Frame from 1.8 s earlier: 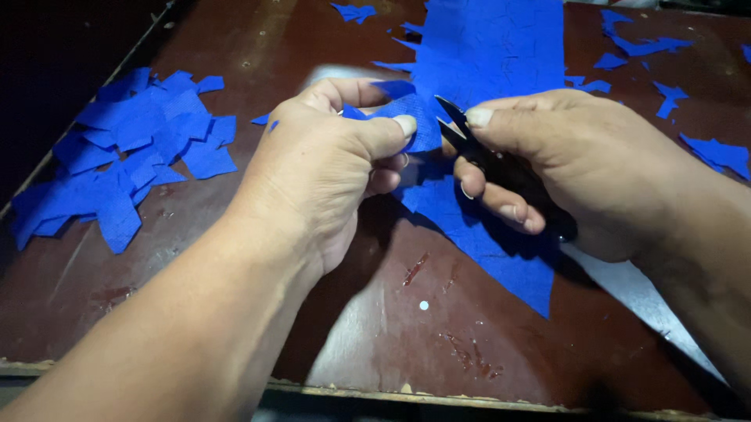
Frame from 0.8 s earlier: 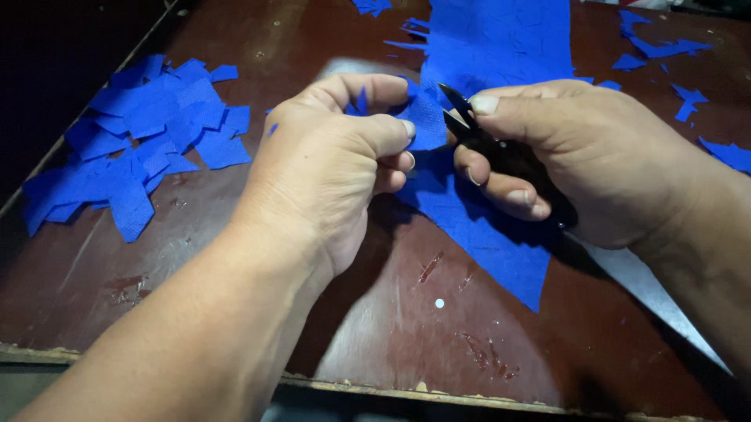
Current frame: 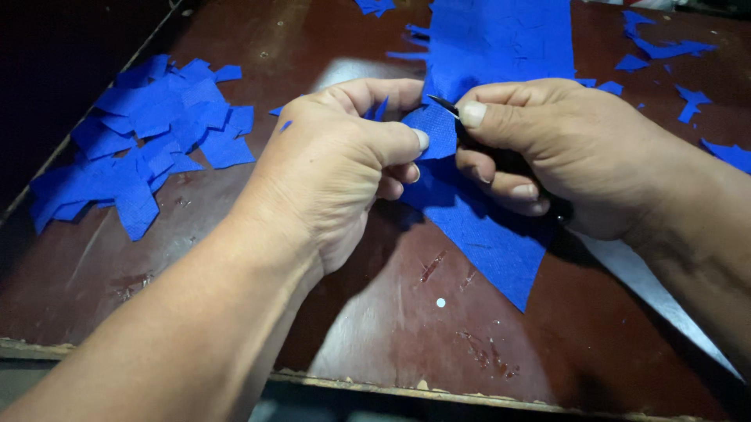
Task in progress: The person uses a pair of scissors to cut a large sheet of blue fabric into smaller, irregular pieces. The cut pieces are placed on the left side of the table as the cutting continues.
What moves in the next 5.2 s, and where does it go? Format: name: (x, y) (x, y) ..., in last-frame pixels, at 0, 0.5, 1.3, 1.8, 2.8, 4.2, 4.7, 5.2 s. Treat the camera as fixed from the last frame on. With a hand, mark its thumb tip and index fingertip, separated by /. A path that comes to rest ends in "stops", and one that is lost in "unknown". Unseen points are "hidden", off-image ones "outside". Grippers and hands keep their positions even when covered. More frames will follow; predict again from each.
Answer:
black thread snips: (493, 152) (495, 154) (498, 150) (537, 173) (534, 167) (477, 165) (495, 170) (498, 182)
large blue fabric sheet: (499, 81) (504, 80) (512, 82) (573, 93) (567, 98) (518, 93) (536, 100) (546, 102)
small irregular blue fabric piece: (432, 130) (435, 135) (435, 128) (484, 113) (453, 93) (389, 113) (377, 86) (411, 85)
left hand: (424, 145)/(427, 98) (420, 154)/(425, 101) (416, 143)/(405, 95) (447, 112)/(422, 70) (451, 97)/(441, 83) (407, 120)/(390, 122) (401, 106)/(391, 95) (411, 101)/(403, 92)
right hand: (456, 112)/(472, 151) (458, 114)/(479, 154) (472, 110)/(472, 168) (534, 104)/(510, 137) (525, 101)/(488, 133) (444, 113)/(453, 158) (477, 115)/(444, 148) (477, 116)/(446, 149)

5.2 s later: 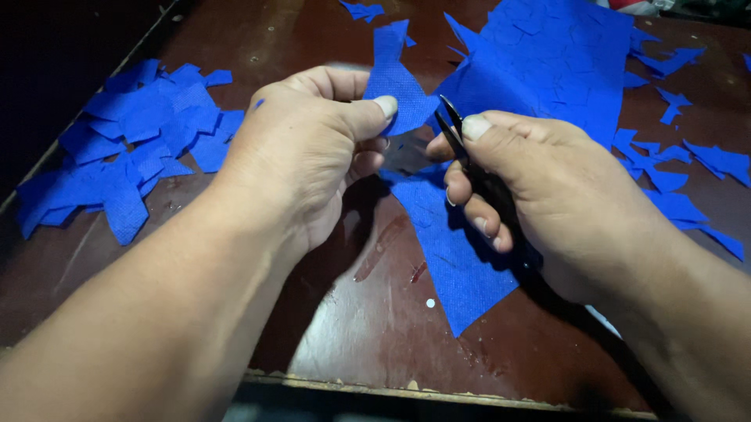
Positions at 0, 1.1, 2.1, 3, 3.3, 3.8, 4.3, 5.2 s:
left hand: (398, 103)/(389, 94) (393, 114)/(400, 84) (389, 112)/(384, 72) (389, 103)/(384, 77) (391, 105)/(386, 79) (398, 110)/(389, 87) (403, 118)/(395, 87) (391, 119)/(392, 92)
right hand: (461, 117)/(432, 150) (451, 127)/(432, 159) (446, 131)/(427, 162) (445, 133)/(429, 165) (445, 131)/(425, 163) (448, 131)/(429, 162) (444, 128)/(424, 161) (448, 132)/(437, 162)

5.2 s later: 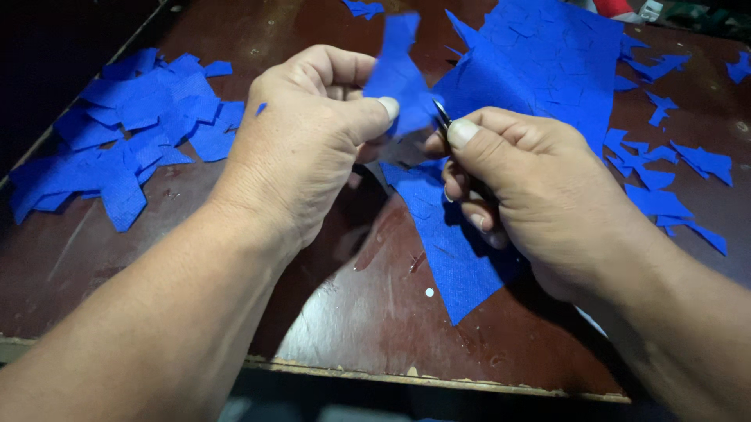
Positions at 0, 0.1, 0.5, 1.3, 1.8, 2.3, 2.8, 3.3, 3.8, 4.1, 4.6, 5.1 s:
black thread snips: (473, 179) (473, 179) (470, 179) (464, 178) (464, 183) (460, 187) (457, 189) (467, 182) (488, 170) stops
small irregular blue fabric piece: (399, 84) (387, 76) (407, 92) (400, 82) (413, 96) (417, 106) (416, 109) (403, 75) (424, 71) (417, 74) (439, 80) (450, 84)
left hand: (393, 110)/(393, 83) (385, 112)/(396, 89) (395, 100)/(399, 94) (383, 97)/(374, 86) (398, 103)/(387, 97) (401, 101)/(394, 105) (404, 105)/(399, 112) (400, 96)/(381, 85) (418, 91)/(400, 85) (408, 93)/(381, 84) (439, 101)/(419, 98) (458, 99)/(438, 113)
right hand: (447, 124)/(437, 154) (450, 124)/(430, 155) (445, 124)/(418, 159) (436, 126)/(404, 161) (437, 130)/(421, 165) (433, 138)/(413, 170) (432, 145)/(413, 173) (439, 132)/(441, 167) (470, 108)/(449, 145) (471, 103)/(448, 131) (464, 110)/(458, 154) (472, 106)/(469, 145)

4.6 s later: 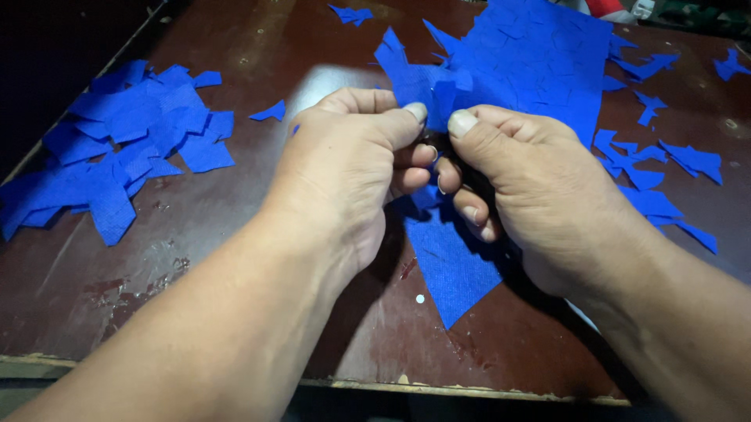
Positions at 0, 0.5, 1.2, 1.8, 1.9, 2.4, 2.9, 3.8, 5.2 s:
small irregular blue fabric piece: (425, 88) (435, 92) (427, 90) (411, 104) (411, 105) (407, 105) (420, 115) (421, 120) (421, 130)
left hand: (425, 109)/(406, 106) (444, 106)/(424, 120) (431, 105)/(413, 117) (400, 89)/(397, 108) (402, 91)/(399, 110) (397, 90)/(389, 103) (410, 104)/(398, 114) (410, 111)/(407, 109) (413, 120)/(413, 118)
right hand: (450, 116)/(446, 161) (458, 113)/(456, 152) (465, 105)/(458, 161) (447, 124)/(447, 172) (442, 129)/(445, 170) (437, 125)/(439, 168) (437, 128)/(447, 182) (440, 122)/(445, 174) (441, 120)/(445, 159)

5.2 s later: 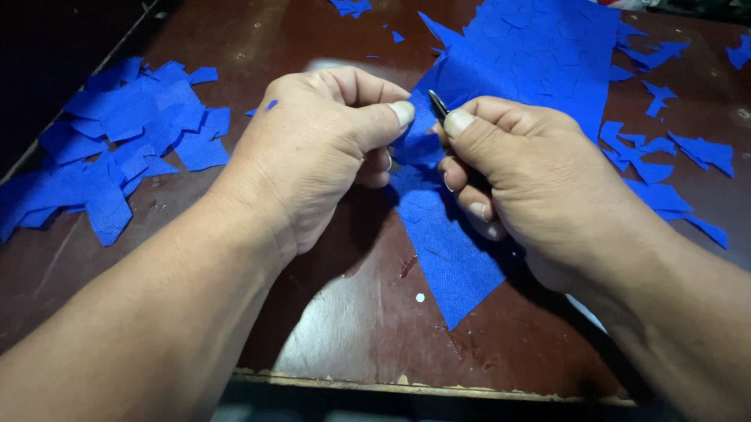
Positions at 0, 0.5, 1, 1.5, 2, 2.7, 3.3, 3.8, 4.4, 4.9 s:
black thread snips: (469, 171) (484, 163) (481, 168) (480, 170) (481, 171) (475, 175) (475, 175) (483, 171) stops
small irregular blue fabric piece: (420, 123) (385, 89) (378, 82) (410, 76) (407, 86) (391, 85) (394, 80) (418, 81) (414, 79) (427, 90)
left hand: (412, 114)/(412, 111) (372, 87)/(367, 72) (368, 89)/(343, 76) (409, 87)/(386, 67) (422, 100)/(397, 76) (403, 90)/(397, 107) (414, 93)/(388, 83) (435, 95)/(402, 95) (426, 90)/(410, 87) (442, 101)/(416, 99)
right hand: (441, 112)/(445, 154) (475, 98)/(438, 128) (467, 103)/(436, 127) (469, 103)/(436, 124) (471, 103)/(437, 124) (451, 113)/(422, 140) (462, 108)/(427, 139) (470, 104)/(451, 134) (468, 102)/(447, 135) (465, 102)/(461, 154)

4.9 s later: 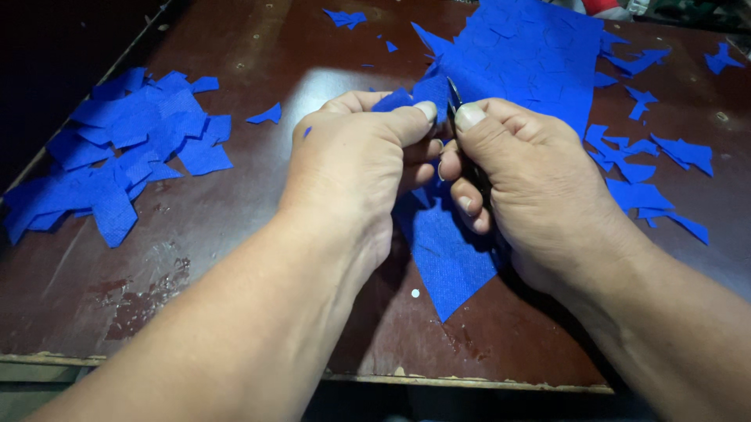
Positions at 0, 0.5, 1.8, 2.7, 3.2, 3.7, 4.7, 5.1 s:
small irregular blue fabric piece: (419, 97) (424, 102) (208, 91) hidden hidden hidden hidden hidden
left hand: (434, 108)/(409, 106) (441, 114)/(420, 113) (216, 106)/(181, 90) (427, 102)/(404, 104) (428, 104)/(404, 104) (426, 100)/(406, 111) (411, 111)/(393, 122) (417, 111)/(391, 112)
right hand: (455, 108)/(452, 157) (455, 107)/(455, 145) (444, 116)/(419, 139) (454, 105)/(443, 154) (455, 109)/(442, 146) (470, 101)/(448, 161) (473, 106)/(446, 127) (459, 105)/(447, 169)

